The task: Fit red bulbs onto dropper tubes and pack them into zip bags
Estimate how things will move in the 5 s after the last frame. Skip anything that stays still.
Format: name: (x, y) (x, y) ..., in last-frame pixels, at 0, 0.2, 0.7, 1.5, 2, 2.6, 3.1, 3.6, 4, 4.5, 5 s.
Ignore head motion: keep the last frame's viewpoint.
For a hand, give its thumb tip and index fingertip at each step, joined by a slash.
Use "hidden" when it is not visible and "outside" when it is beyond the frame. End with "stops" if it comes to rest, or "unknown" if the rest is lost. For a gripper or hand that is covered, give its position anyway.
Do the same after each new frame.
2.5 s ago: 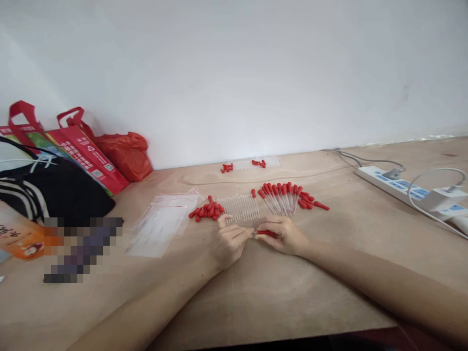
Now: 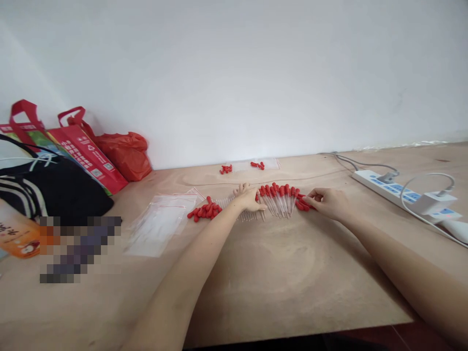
clear dropper tube: hidden hidden (246, 214) (239, 235) (245, 230) (246, 233) (248, 235) (248, 229) (248, 233) (247, 233) (257, 211)
red rubber bulb: hidden (310, 203) (307, 204) (266, 231) (259, 229) (257, 231) (258, 233) (261, 228) (262, 232) (260, 232) (276, 199)
left hand: (267, 210)/(259, 197) (265, 215)/(259, 199) (266, 221)/(261, 221) (241, 236)/(236, 237) (244, 230)/(247, 230) (244, 231)/(248, 232) (245, 233)/(250, 235) (244, 231)/(247, 230) (242, 232)/(243, 237) (243, 233)/(244, 237) (249, 233)/(249, 218)
right hand: (304, 198)/(309, 203) (299, 206)/(308, 208) (300, 204)/(304, 209) (264, 231)/(263, 231) (259, 232)/(252, 228) (257, 235)/(254, 235) (258, 238)/(254, 237) (258, 231)/(258, 230) (258, 235)/(257, 234) (256, 236)/(255, 235) (268, 202)/(269, 199)

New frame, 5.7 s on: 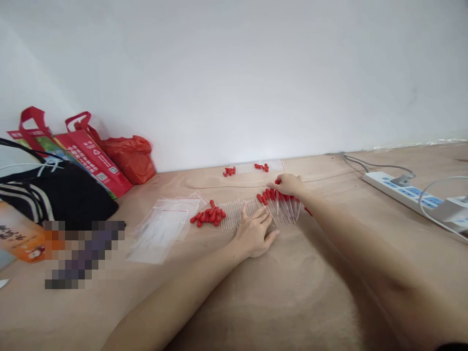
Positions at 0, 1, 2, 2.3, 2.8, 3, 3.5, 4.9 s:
clear dropper tube: hidden hidden hidden (248, 233) (251, 236) (251, 234) (255, 234) (257, 242)
red rubber bulb: hidden (319, 207) (313, 204) (283, 215) (266, 233) (269, 230) (268, 233) (269, 243)
left hand: (277, 232)/(275, 219) (262, 207)/(255, 203) (254, 197)/(248, 197) (239, 231)/(239, 235) (248, 235)/(245, 238) (248, 233)/(246, 237) (251, 234)/(255, 236) (253, 240)/(260, 246)
right hand: (267, 186)/(278, 188) (307, 210)/(316, 211) (308, 204)/(311, 207) (285, 218)/(287, 219) (267, 234)/(265, 234) (268, 233)/(264, 233) (267, 239)/(261, 235) (265, 248)/(264, 247)

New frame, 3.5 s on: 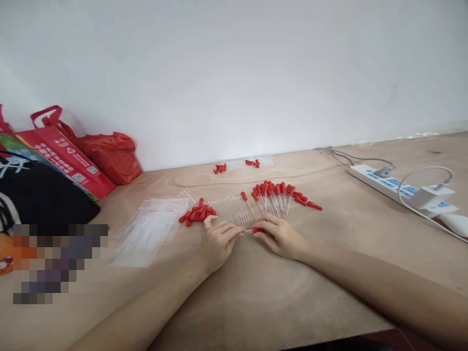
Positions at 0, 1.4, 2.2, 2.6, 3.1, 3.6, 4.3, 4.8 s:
clear dropper tube: (245, 231) (247, 240) (246, 237) (252, 224) (274, 195) (263, 198) hidden hidden
red rubber bulb: (258, 230) (259, 239) (261, 236) (270, 208) (274, 177) (257, 182) hidden hidden
left hand: (241, 232)/(245, 233) (243, 238)/(250, 243) (243, 235)/(242, 241) (244, 234)/(248, 233) (244, 235)/(247, 234) (244, 235)/(246, 236) (236, 210)/(235, 207) (248, 201)/(242, 202)
right hand: (257, 236)/(251, 232) (255, 245)/(255, 244) (256, 242)/(257, 241) (264, 208)/(265, 206) (268, 179)/(270, 180) (256, 182)/(258, 183) (288, 203)/(289, 203) (298, 197)/(299, 201)

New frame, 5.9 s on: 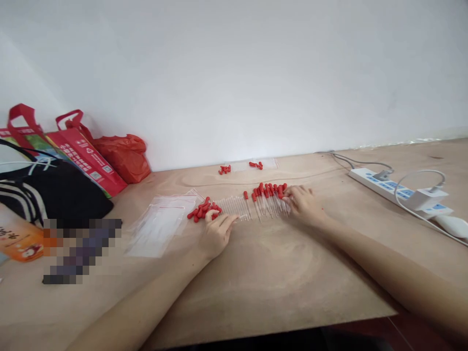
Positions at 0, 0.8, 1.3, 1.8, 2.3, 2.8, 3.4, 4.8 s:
clear dropper tube: (235, 218) (237, 222) (241, 223) (245, 223) (248, 226) (249, 228) (250, 224) (282, 188)
red rubber bulb: (282, 196) (270, 208) (266, 228) (259, 222) (259, 226) (258, 228) (264, 222) (281, 173)
left hand: (232, 221)/(239, 219) (234, 223)/(240, 224) (239, 224)/(243, 225) (242, 225)/(245, 227) (240, 228)/(249, 228) (239, 229)/(251, 230) (244, 226)/(244, 227) (243, 229)/(245, 219)
right hand: (285, 199)/(286, 200) (274, 213)/(264, 205) (265, 232)/(268, 230) (259, 224)/(252, 222) (259, 229)/(250, 226) (257, 233)/(254, 231) (260, 227)/(257, 222) (275, 174)/(276, 173)

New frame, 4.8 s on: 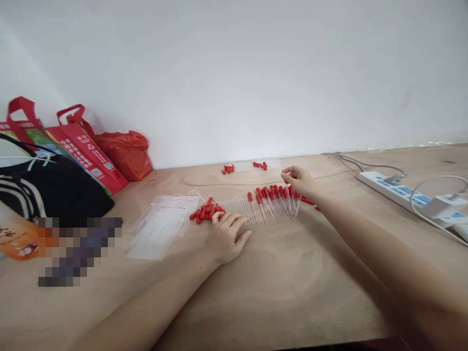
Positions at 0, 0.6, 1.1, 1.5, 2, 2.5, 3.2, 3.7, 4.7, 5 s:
red rubber bulb: (287, 175) (279, 183) hidden hidden hidden hidden hidden hidden hidden hidden
clear dropper tube: hidden hidden hidden hidden hidden (241, 220) (250, 227) (253, 230) stops
red rubber bulb: hidden hidden (320, 207) (318, 205) (320, 203) (283, 209) (265, 226) (267, 229) (267, 232) (265, 234)
left hand: (248, 232)/(250, 222) (246, 230)/(246, 227) (245, 206)/(243, 206) (251, 202)/(247, 202) (254, 195)/(248, 198) (239, 223)/(245, 221) (247, 228)/(246, 232) (249, 231)/(251, 232) (245, 233)/(253, 235) (247, 233)/(254, 234)
right hand: (282, 175)/(283, 174) (274, 185)/(276, 184) (308, 208)/(313, 206) (311, 207)/(312, 206) (319, 207)/(319, 207) (285, 206)/(282, 203) (267, 229)/(257, 226) (266, 232)/(258, 228) (266, 237)/(260, 235) (260, 237)/(260, 235)

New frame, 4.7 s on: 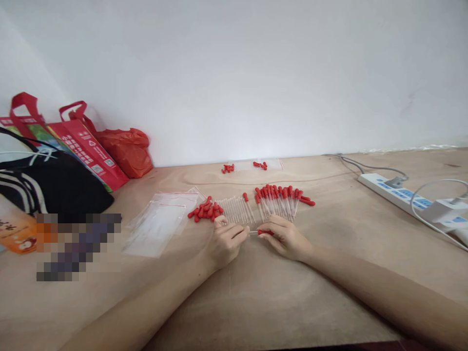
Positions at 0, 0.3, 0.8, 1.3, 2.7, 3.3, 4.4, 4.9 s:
red rubber bulb: (309, 203) (309, 203) (309, 203) (309, 203) hidden (311, 200) (306, 200) (279, 210)
left hand: (242, 232)/(250, 234) (244, 233)/(252, 234) (247, 233)/(246, 236) (249, 232)/(249, 233) (242, 214)/(242, 212) (251, 204)/(246, 203) (237, 223)/(248, 221) (236, 224)/(247, 219)
right hand: (263, 237)/(257, 235) (257, 237)/(257, 235) (261, 236)/(261, 234) (260, 234)/(258, 231) (290, 190)/(291, 192) (305, 202)/(308, 202) (304, 200)/(306, 202) (282, 213)/(276, 208)

